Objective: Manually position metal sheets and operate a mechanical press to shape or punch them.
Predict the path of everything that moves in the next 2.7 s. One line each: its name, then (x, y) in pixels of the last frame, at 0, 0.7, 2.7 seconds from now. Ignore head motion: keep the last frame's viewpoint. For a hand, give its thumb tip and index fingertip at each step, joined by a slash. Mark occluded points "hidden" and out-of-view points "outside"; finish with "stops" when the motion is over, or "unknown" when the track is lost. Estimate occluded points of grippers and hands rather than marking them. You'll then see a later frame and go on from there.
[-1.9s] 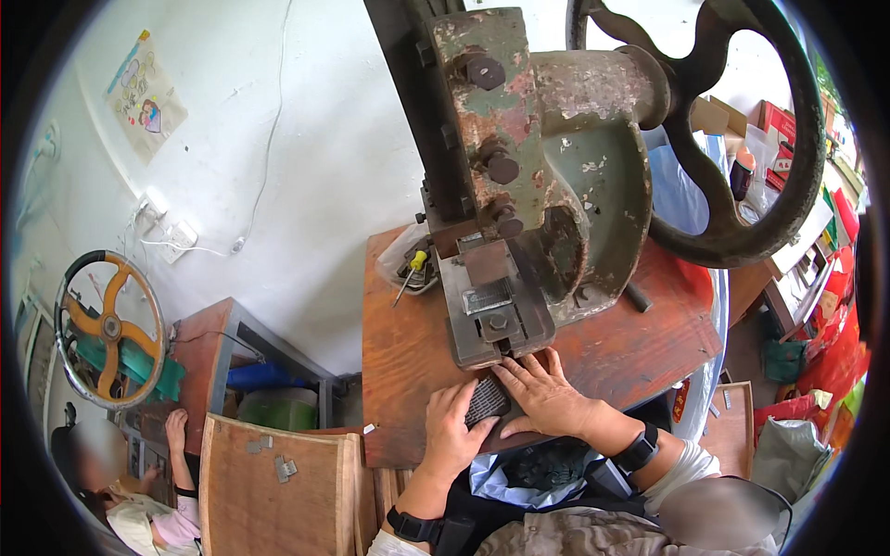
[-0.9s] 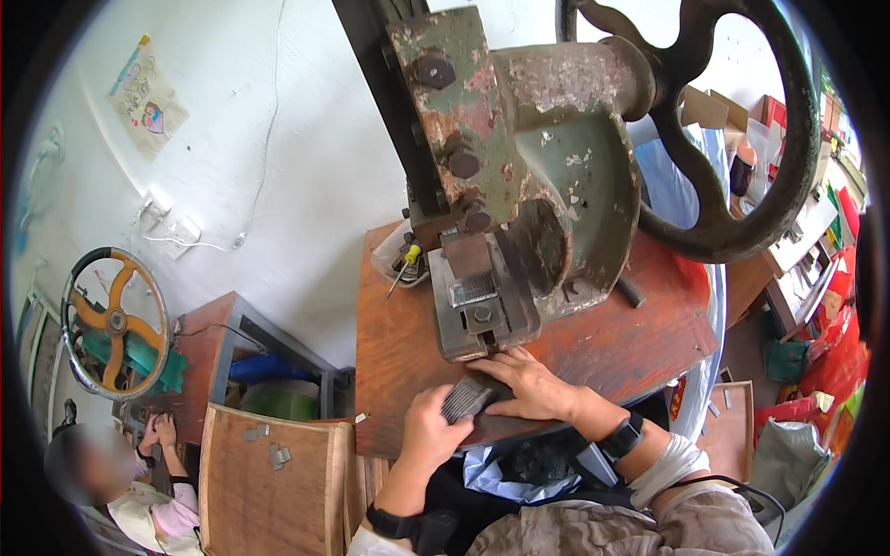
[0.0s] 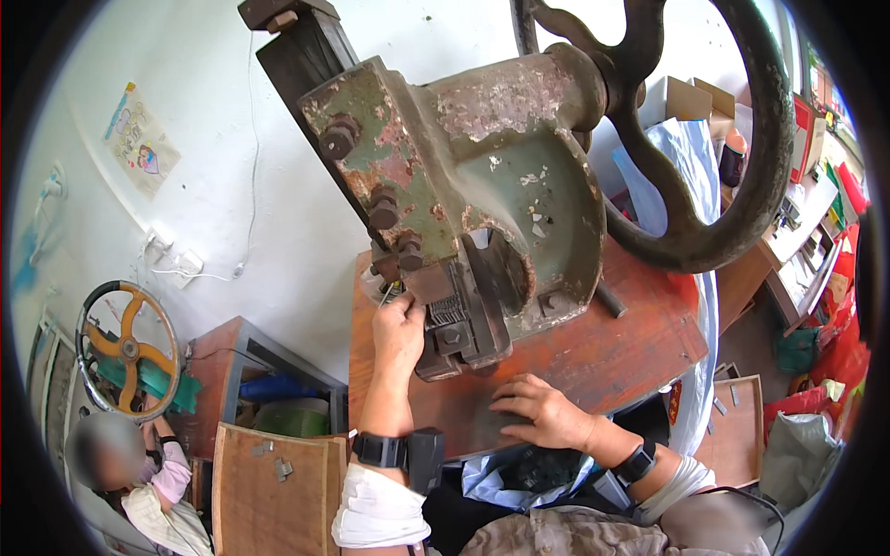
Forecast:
large dark press flywheel: (620, 75) (620, 75) (647, 89)
left hand: (420, 308)/(423, 293) (431, 316)/(430, 282) (445, 309)/(443, 279)
right hand: (507, 429)/(494, 407) (457, 322)/(473, 282) outside

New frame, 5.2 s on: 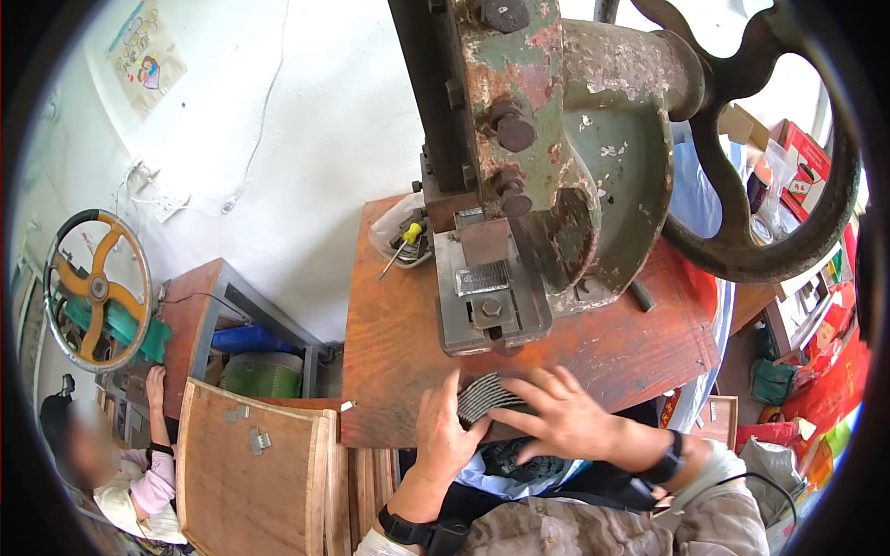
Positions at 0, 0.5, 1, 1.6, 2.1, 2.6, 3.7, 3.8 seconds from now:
stack of metal strips: (483, 398) (498, 389) (448, 439) hidden hidden hidden hidden hidden
bunch of small metal pieces: (260, 441) (260, 441) (260, 441) (260, 441) (261, 438) (294, 492) stops
left hand: (484, 417)/(454, 373) (503, 407)/(475, 371) (418, 424)/(468, 420) (519, 478)/(502, 462) (257, 438)/(245, 433) (237, 453)/(226, 441) (279, 504)/(260, 494) (281, 504)/(263, 495)
right hand: (526, 454)/(501, 411) (515, 406)/(512, 360) (521, 405)/(523, 369) (525, 402)/(525, 375) (533, 394)/(526, 379) (403, 444)/(386, 433) (306, 504)/(294, 485) (308, 505)/(296, 486)

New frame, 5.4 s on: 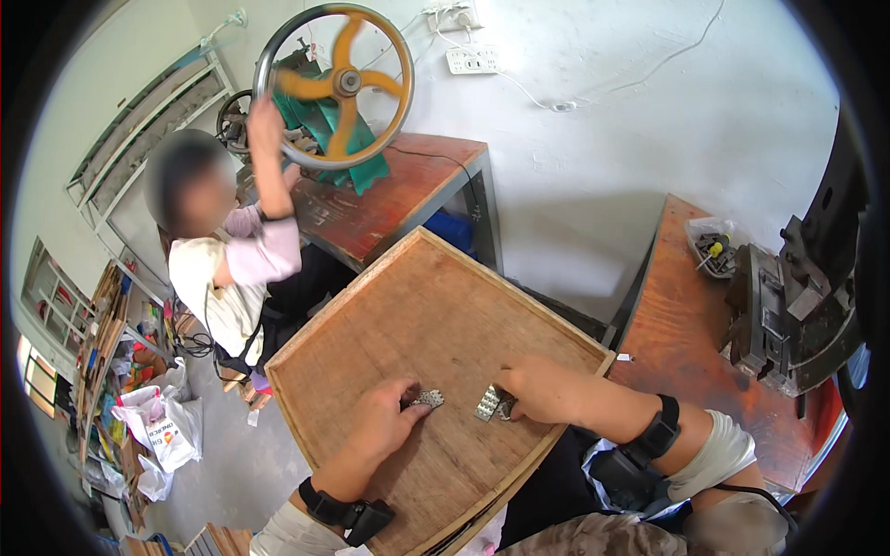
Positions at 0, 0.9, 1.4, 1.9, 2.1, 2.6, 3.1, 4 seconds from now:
bunch of small metal pieces: (489, 403) (444, 411) (407, 405) (706, 530) outside outside outside hidden
shallow wooden tray: (431, 382) (431, 382) (431, 382) (465, 384) (481, 384) (527, 384) (391, 354) (314, 458)
left hand: (428, 407)/(418, 388) (436, 414)/(429, 395) (395, 415)/(381, 371) (579, 386)/(595, 347) (674, 433)/(693, 398) (525, 406)/(532, 363) (310, 433)/(277, 419) outside
right hand: (509, 416)/(494, 399) (469, 432)/(457, 409) (423, 415)/(419, 401) (691, 542)/(698, 525) outside outside outside (719, 465)/(723, 466)

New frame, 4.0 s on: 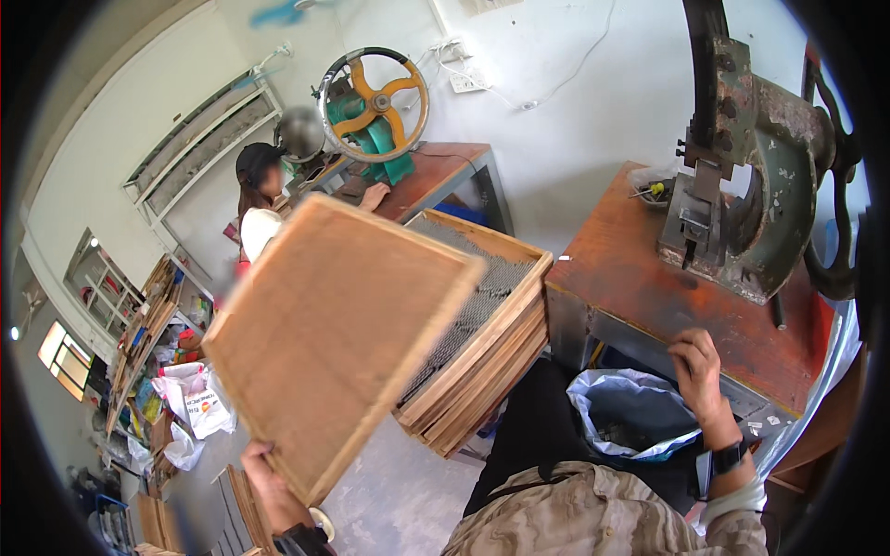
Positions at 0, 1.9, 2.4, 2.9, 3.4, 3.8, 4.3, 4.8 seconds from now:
shallow wooden tray: (338, 341) (427, 450) hidden hidden hidden hidden hidden hidden
left hand: (266, 443)/(270, 425) (396, 446)/(392, 447) (440, 256)/(429, 240) (425, 237)/(411, 233) (413, 242)/(410, 232) (416, 242)/(417, 226) (413, 244)/(418, 228) (412, 246)/(414, 233)
right hand: (677, 356)/(676, 350) (699, 370)/(698, 359) (719, 349)/(721, 341) (721, 356)/(723, 349) (720, 360)/(723, 354) (720, 362)/(722, 355) stops

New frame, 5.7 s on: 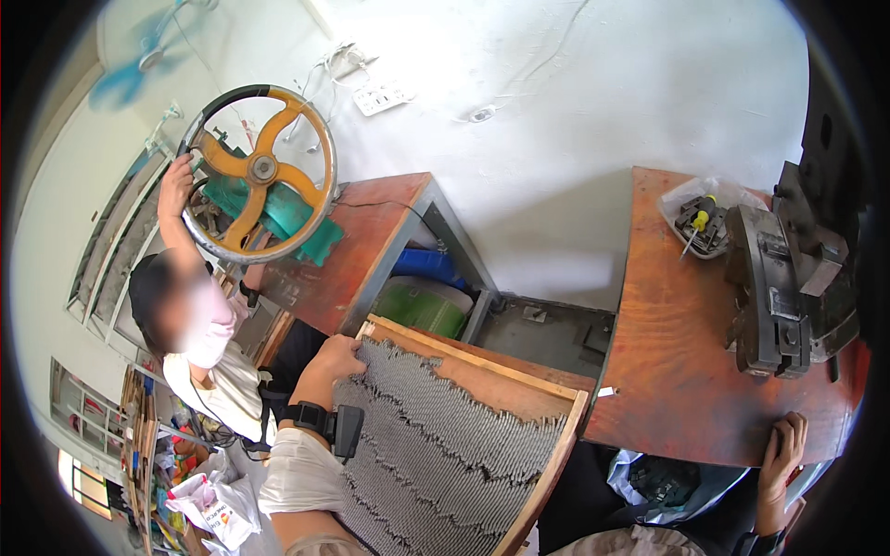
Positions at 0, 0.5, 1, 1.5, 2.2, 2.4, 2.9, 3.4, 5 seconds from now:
stack of metal strips: (362, 354) (360, 356) (346, 355) (629, 376) (710, 401) (710, 398) (705, 398) (733, 311) (769, 294)
left hand: (360, 372)/(357, 347) (359, 375)/(361, 350) (339, 374)/(342, 350) (608, 400)/(621, 348) (697, 423)/(710, 380) (697, 420)/(708, 375) (696, 422)/(701, 380) (738, 332)/(720, 304) (743, 290)/(751, 254)
right hand: (778, 434)/(781, 427) (780, 434)/(782, 427) (780, 435)/(783, 427) (759, 437)/(765, 428) (706, 433)/(737, 366) (696, 436)/(730, 365) (711, 415)/(721, 368) (742, 441)/(751, 413) (769, 315)/(793, 275)

